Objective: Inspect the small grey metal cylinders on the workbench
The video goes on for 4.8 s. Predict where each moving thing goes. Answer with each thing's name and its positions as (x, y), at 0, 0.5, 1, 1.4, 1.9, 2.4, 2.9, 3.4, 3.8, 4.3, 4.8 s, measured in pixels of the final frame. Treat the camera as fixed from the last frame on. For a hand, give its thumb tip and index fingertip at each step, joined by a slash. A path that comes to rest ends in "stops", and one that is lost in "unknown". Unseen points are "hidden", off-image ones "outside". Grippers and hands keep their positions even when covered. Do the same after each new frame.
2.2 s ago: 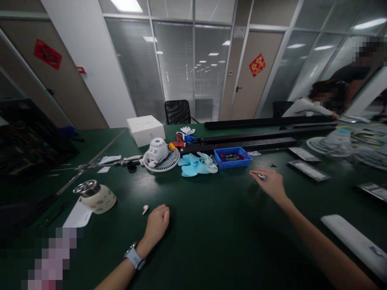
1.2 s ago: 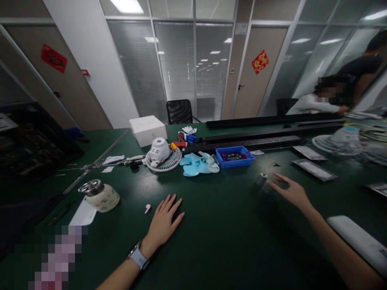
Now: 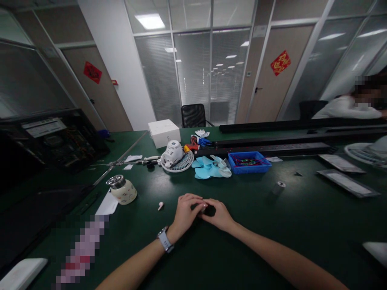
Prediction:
small grey metal cylinder: (203, 209) (204, 206) (286, 200) (295, 200) stops
small grey metal cylinder: (279, 188) (279, 188) (279, 188) (279, 188) (279, 188) (279, 188) (279, 188) (279, 186) (236, 195) (204, 203) (202, 204)
left hand: (205, 203)/(206, 204) (194, 215)/(195, 212) (186, 203)/(190, 200) (181, 200)/(184, 199) (182, 201)/(184, 200) (183, 201)/(185, 201) (185, 202)/(186, 201) (184, 202)/(186, 202) (188, 205)/(190, 203) (205, 204)/(206, 202) (191, 213)/(192, 208)
right hand: (201, 216)/(199, 204) (203, 215)/(201, 203) (281, 204)/(286, 196) (211, 216)/(208, 204) (247, 202)/(244, 198) (303, 197)/(304, 197) (303, 198)/(303, 197) (274, 184)/(279, 181) (233, 194)/(234, 191) (202, 210)/(200, 196) (200, 212)/(202, 204)

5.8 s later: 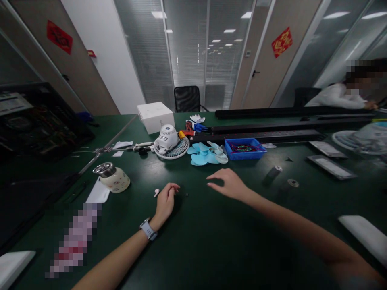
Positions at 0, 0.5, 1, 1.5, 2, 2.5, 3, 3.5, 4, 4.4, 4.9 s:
small grey metal cylinder: (291, 185) (291, 185) (291, 185) (291, 185) (291, 185) (276, 186) (204, 191) (206, 192) (204, 191) (247, 188) (293, 187)
left hand: (173, 188)/(179, 189) (174, 188)/(179, 191) (175, 188)/(180, 191) (175, 189)/(180, 191) (175, 189)/(180, 191) (177, 189)/(181, 191) (194, 195)/(195, 188) (206, 188)/(208, 186) (188, 198)/(189, 193) (180, 190)/(183, 185) (174, 191)/(179, 196)
right hand: (210, 186)/(207, 180) (193, 197)/(189, 196) (279, 165)/(278, 157) (279, 168)/(277, 164) (285, 171)/(289, 163) (269, 189)/(273, 183) (201, 200)/(201, 189) (202, 199)/(201, 190) (202, 200)/(201, 189) (244, 193)/(245, 185) (257, 189)/(257, 177)

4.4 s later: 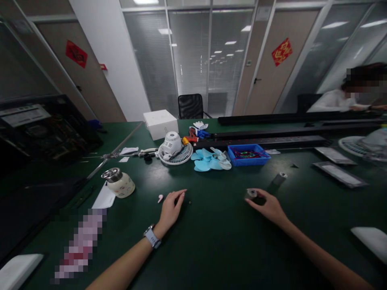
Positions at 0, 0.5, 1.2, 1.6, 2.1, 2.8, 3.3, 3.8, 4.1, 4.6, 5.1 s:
small grey metal cylinder: (251, 194) (299, 194) stops
small grey metal cylinder: (280, 178) (280, 178) (280, 178) (280, 178) (280, 178) (280, 178) (281, 178) (241, 184) (199, 201) (198, 203) (222, 197)
left hand: (183, 196)/(186, 191) (178, 197)/(183, 202) (178, 199)/(176, 208) (177, 200)/(175, 209) (178, 199)/(175, 208) (178, 200)/(175, 208) (178, 200)/(175, 209) (181, 200)/(180, 210) (196, 200)/(197, 195) (198, 201)/(200, 199) (185, 200)/(184, 200)
right hand: (248, 200)/(249, 191) (261, 195)/(261, 184) (214, 198)/(212, 195) (306, 190)/(307, 188) (301, 192)/(302, 191) (301, 192)/(302, 191) (278, 179)/(284, 173) (237, 187)/(238, 183) (196, 208)/(196, 201) (195, 210)/(195, 200) (220, 203)/(220, 193)

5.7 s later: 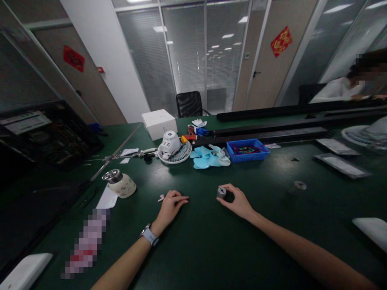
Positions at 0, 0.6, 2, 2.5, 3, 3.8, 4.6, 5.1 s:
small grey metal cylinder: (298, 188) (298, 188) hidden hidden hidden hidden (285, 187) (210, 194)
small grey metal cylinder: (221, 193) (262, 172) (268, 171) (268, 171) (268, 170) (274, 170) stops
left hand: (188, 200)/(189, 198) (171, 190)/(177, 190) (175, 192)/(181, 193) (176, 192)/(181, 194) (176, 192)/(181, 194) (176, 193)/(182, 194) (177, 193)/(182, 194) (202, 198)/(203, 189)
right hand: (220, 199)/(219, 189) (258, 176)/(262, 171) (278, 167)/(279, 167) (272, 166)/(274, 165) (267, 171)/(273, 161) (271, 169)/(276, 162) (282, 191)/(285, 185) (210, 202)/(210, 194)

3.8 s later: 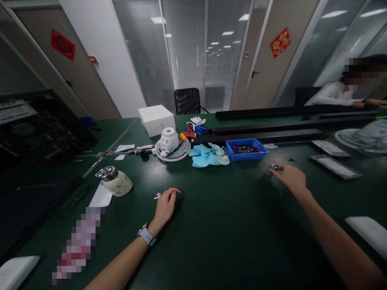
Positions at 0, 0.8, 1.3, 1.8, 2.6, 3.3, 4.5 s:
small grey metal cylinder: hidden (284, 187) (211, 194) (207, 196) (229, 187) (291, 183) (291, 183)
left hand: (175, 191)/(180, 193) (176, 192)/(181, 193) (202, 197)/(203, 188) (207, 191)/(208, 190) (179, 187)/(184, 185) stops
right hand: (270, 169)/(275, 162) (280, 190)/(283, 185) (209, 202)/(210, 193) (205, 203)/(207, 196) (228, 194)/(227, 185) (226, 198)/(222, 190) (293, 180)/(294, 179)

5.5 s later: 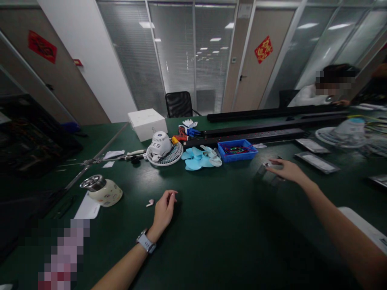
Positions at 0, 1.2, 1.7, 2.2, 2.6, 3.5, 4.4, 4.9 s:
small grey metal cylinder: (264, 168) (195, 195) (195, 195) (195, 196) (245, 170) (258, 166) stops
left hand: (174, 194)/(177, 194) (192, 200)/(192, 192) (191, 191)/(192, 188) (183, 201)/(182, 192) (171, 193)/(174, 190) (169, 198)/(173, 207) stops
right hand: (267, 168)/(270, 160) (194, 204)/(191, 185) (192, 205)/(192, 193) (193, 204)/(192, 194) (240, 173)/(243, 169) (182, 199)/(181, 197) (263, 162)/(264, 162) (261, 162)/(264, 163)

